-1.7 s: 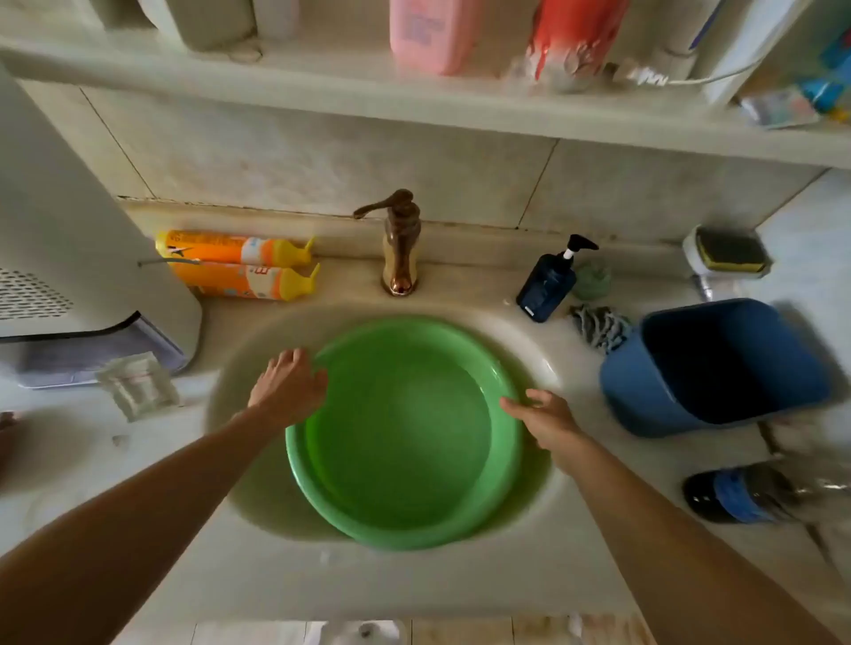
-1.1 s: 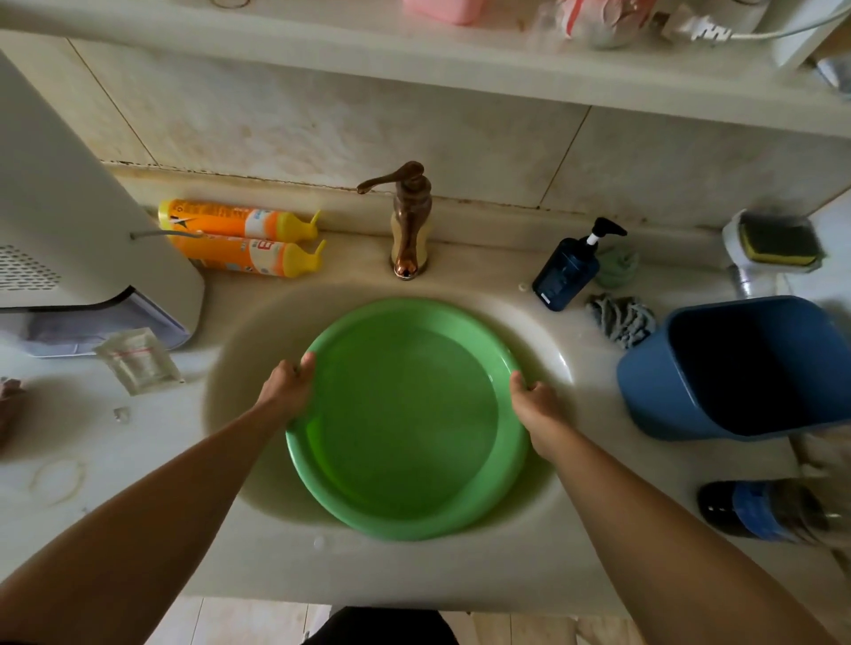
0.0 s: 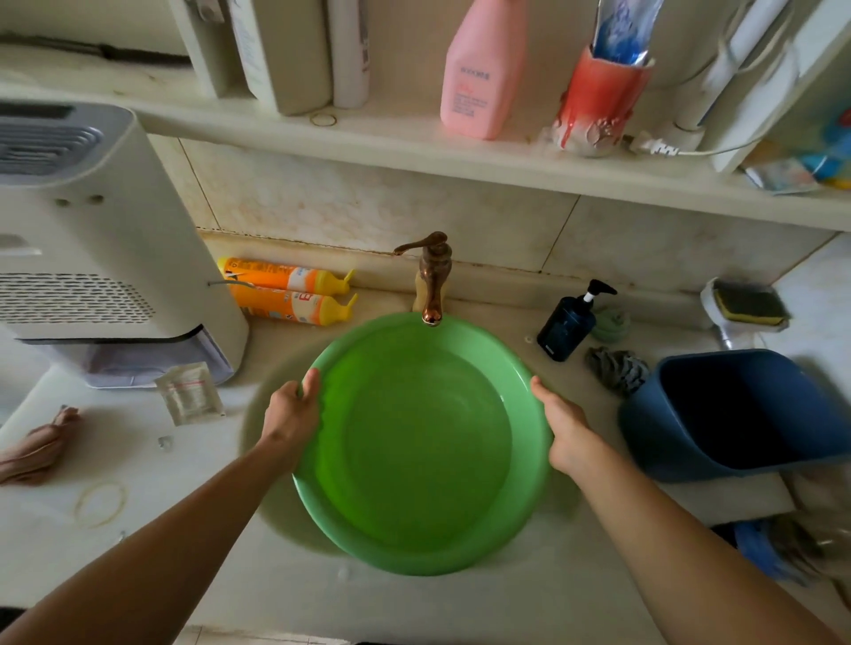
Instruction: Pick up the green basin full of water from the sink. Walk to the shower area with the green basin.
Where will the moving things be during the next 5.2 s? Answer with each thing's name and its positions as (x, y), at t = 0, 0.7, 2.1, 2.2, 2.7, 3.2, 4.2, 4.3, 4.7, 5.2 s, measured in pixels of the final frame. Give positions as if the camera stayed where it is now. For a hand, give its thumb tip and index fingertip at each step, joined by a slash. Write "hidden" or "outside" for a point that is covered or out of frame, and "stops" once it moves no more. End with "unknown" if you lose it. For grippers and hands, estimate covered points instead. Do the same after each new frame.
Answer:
green plastic basin: (422, 443) (431, 533) outside hidden hidden hidden hidden hidden hidden hidden
left hand: (314, 368)/(311, 404) (250, 486)/(268, 522) unknown
right hand: (523, 378)/(527, 401) (524, 399)/(519, 420) outside outside unknown

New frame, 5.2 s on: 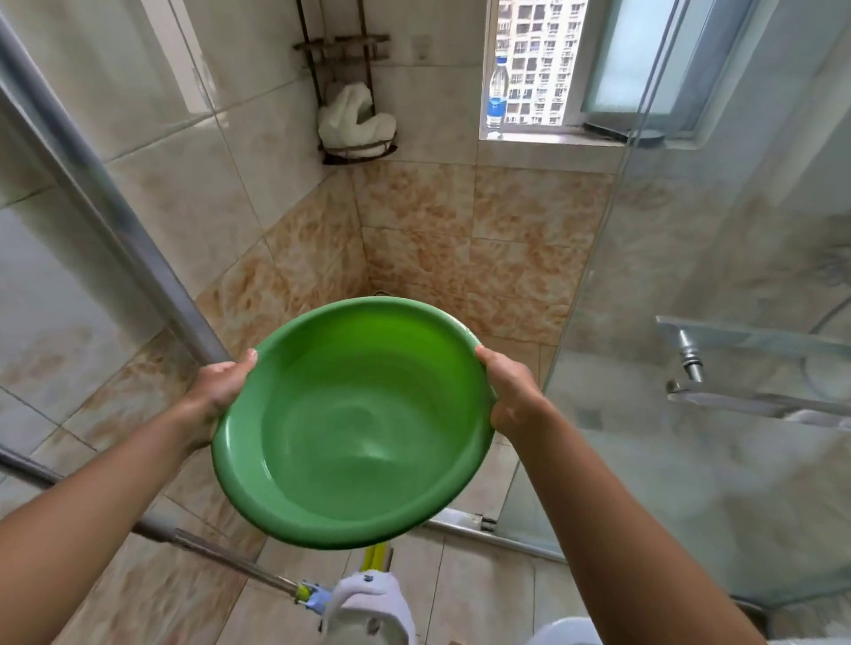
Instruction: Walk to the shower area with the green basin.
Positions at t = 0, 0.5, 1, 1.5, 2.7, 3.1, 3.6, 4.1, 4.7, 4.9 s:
green plastic basin: (354, 422) (373, 357) (389, 272) (414, 232) (520, 196) (564, 199) (606, 200) (635, 237) (647, 280) (638, 296)
left hand: (259, 353)/(263, 377) (291, 292)/(293, 320) (325, 222)/(327, 244) (352, 188)/(355, 207) (476, 154)/(474, 167) (538, 151)/(530, 164) (605, 152)/(590, 160) (640, 191)/(622, 202) (650, 244)/(632, 249) (641, 262)/(624, 266)
right hand: (470, 350)/(466, 361) (460, 295)/(456, 311) (461, 232)/(457, 247) (478, 194)/(473, 205) (572, 180)/(566, 189) (622, 190)/(618, 201) (669, 201)/(665, 216) (697, 240)/(708, 266) (693, 305)/(699, 306) (669, 327)/(675, 329)

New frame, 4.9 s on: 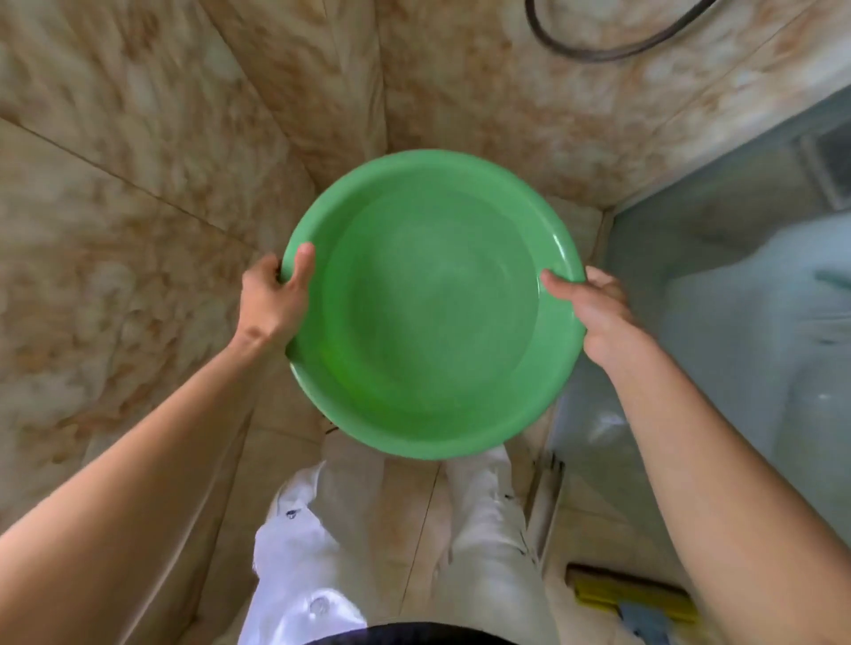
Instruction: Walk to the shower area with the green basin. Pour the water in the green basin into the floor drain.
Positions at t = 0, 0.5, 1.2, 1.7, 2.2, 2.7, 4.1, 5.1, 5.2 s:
green plastic basin: (433, 303) (420, 325) (443, 337) (445, 353) (447, 358) (439, 357) (443, 354) (462, 336) (465, 336)
left hand: (308, 242)/(298, 280) (339, 294)/(332, 316) (380, 312)/(372, 331) (381, 326)/(376, 340) (382, 334)/(380, 346) (374, 331)/(374, 342) (387, 361)/(382, 360) (405, 371)/(400, 373) (411, 375)/(405, 377)
right hand: (537, 279)/(549, 274) (492, 322)/(499, 321) (498, 342)/(502, 334) (496, 360)/(500, 346) (498, 361)/(500, 347) (490, 361)/(492, 347) (488, 365)/(486, 348) (496, 365)/(502, 349) (498, 364)/(505, 348)

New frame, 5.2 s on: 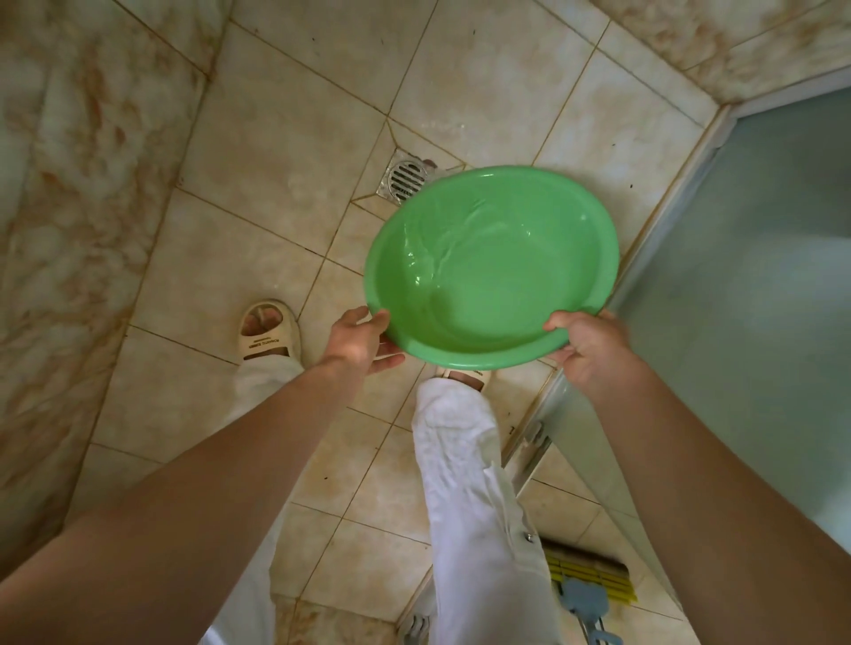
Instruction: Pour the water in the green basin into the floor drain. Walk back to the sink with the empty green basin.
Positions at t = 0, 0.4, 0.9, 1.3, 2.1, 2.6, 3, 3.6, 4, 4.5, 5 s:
green plastic basin: (492, 267) (489, 271) (475, 241) (439, 196) (428, 146) (436, 184) (465, 184) outside hidden hidden hidden
left hand: (385, 315)/(373, 313) (384, 334)/(384, 332) (389, 330)/(392, 332) (400, 320)/(402, 322) (307, 96)/(345, 135) (342, 186)/(326, 189) (340, 210)/(331, 210) unknown
right hand: (537, 329)/(555, 304) (534, 323)/(549, 306) (509, 257)/(539, 258) (471, 209)/(476, 237) (469, 231)/(469, 231) (498, 288)/(477, 281) (492, 350)/(477, 334) (842, 302)/(774, 225) unknown

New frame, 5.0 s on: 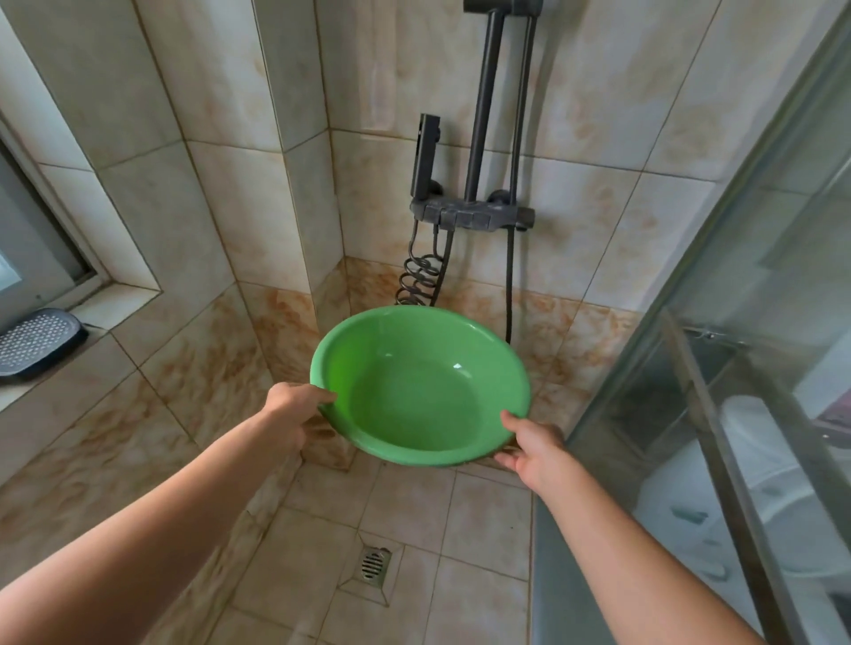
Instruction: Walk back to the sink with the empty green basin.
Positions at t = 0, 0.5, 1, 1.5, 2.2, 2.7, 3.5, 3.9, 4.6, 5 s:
green plastic basin: (420, 386) (448, 428) (423, 585) outside outside outside hidden outside outside outside
left hand: (338, 402)/(327, 403) (359, 438)/(351, 435) (309, 582)/(303, 569) outside outside outside outside outside outside outside
right hand: (494, 419)/(502, 419) (533, 459)/(537, 470) outside outside unknown

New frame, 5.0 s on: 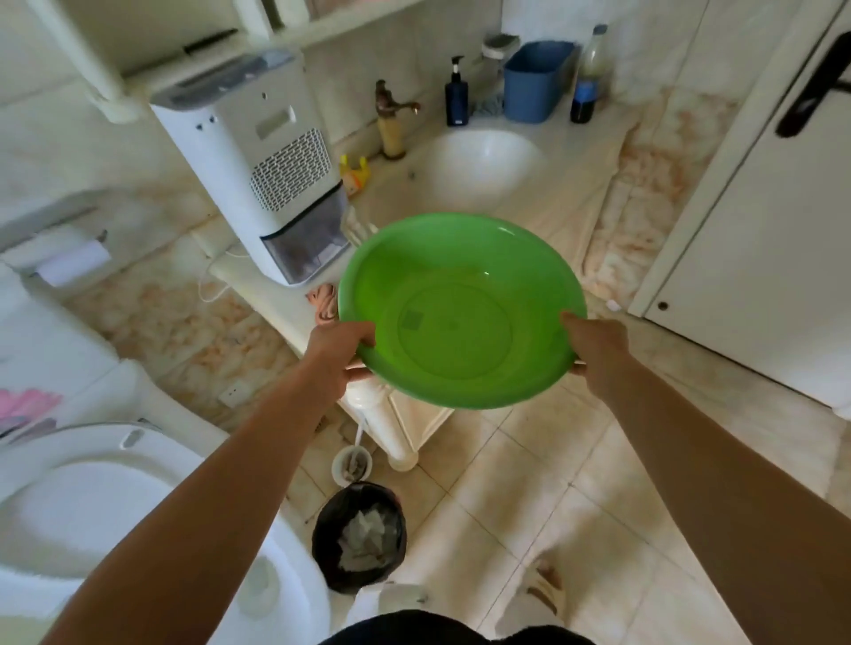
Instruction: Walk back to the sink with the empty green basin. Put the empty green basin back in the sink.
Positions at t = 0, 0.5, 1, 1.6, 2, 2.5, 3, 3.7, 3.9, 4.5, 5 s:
green plastic basin: (461, 310) (495, 258) (497, 172) (458, 162) (461, 158) (466, 158) (454, 167) (450, 185) (450, 185) (455, 177) (468, 182)
left hand: (372, 343)/(367, 331) (418, 292)/(407, 282) (438, 200)/(434, 194) (421, 189)/(417, 187) (438, 187)/(431, 190) (447, 186)/(439, 186) (439, 204)/(426, 205) (433, 215)/(418, 226) (420, 211)/(407, 220) (410, 194)/(394, 194) (412, 198)/(405, 199)
right hand: (559, 311)/(569, 323) (583, 258)/(589, 268) (571, 161)/(579, 172) (508, 136)/(514, 143) (489, 126)/(492, 132) (491, 127)/(497, 137) (489, 143)/(495, 147) (483, 155)/(490, 166) (482, 153)/(490, 163) (483, 147)/(487, 154) (493, 150)/(499, 153)

